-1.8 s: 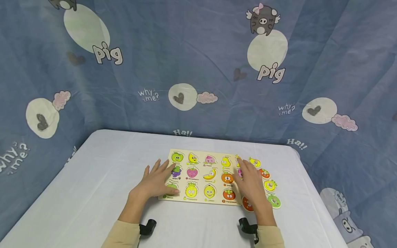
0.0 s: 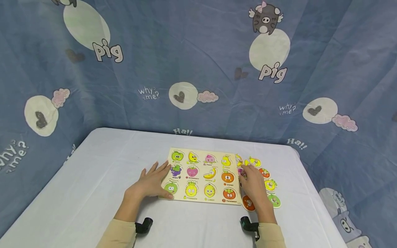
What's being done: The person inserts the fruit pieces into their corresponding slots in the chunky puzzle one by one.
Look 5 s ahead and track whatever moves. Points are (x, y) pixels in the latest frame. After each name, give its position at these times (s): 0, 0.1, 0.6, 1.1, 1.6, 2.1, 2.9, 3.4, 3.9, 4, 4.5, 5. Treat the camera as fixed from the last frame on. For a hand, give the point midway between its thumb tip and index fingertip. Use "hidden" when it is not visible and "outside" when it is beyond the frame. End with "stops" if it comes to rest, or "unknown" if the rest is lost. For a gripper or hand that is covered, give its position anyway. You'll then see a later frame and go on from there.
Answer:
pink peach puzzle piece: (241, 172) (241, 172) (241, 172) (241, 172) (241, 173) (242, 172) (240, 167) (236, 163) (232, 162) (230, 163) (229, 161) (223, 161)
right hand: (234, 169) (234, 170) (234, 170) (234, 172) (234, 173) (235, 172) (233, 167) (229, 163) (224, 162) (223, 162) (221, 162) (215, 161)

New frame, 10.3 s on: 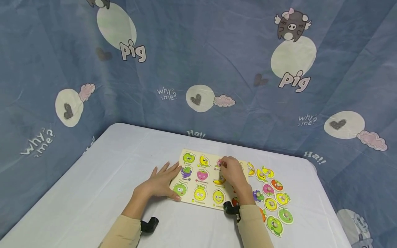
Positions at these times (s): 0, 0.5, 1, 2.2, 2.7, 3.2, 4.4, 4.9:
right hand: (214, 165) (216, 164) (218, 163) (229, 161) (232, 161) (236, 162) (244, 164) (246, 166)

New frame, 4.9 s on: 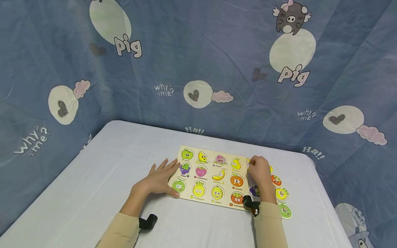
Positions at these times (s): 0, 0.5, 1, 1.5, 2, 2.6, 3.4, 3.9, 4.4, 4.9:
yellow banana puzzle piece: (249, 165) (249, 164) (249, 164) (249, 163) (245, 165) (240, 167) (232, 171) (225, 173) (221, 174) (220, 176)
right hand: (245, 163) (245, 163) (245, 163) (245, 162) (242, 163) (236, 167) (227, 170) (221, 172) (217, 174) (215, 174)

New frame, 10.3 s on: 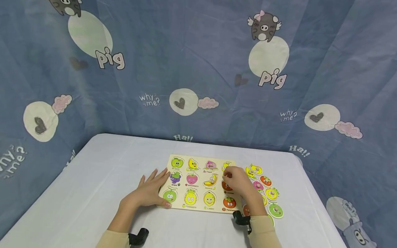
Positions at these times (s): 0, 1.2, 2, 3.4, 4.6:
pink strawberry puzzle piece: (258, 185) hidden hidden (255, 185) (250, 180)
right hand: (216, 177) (230, 175) (240, 176) (249, 184) (243, 181)

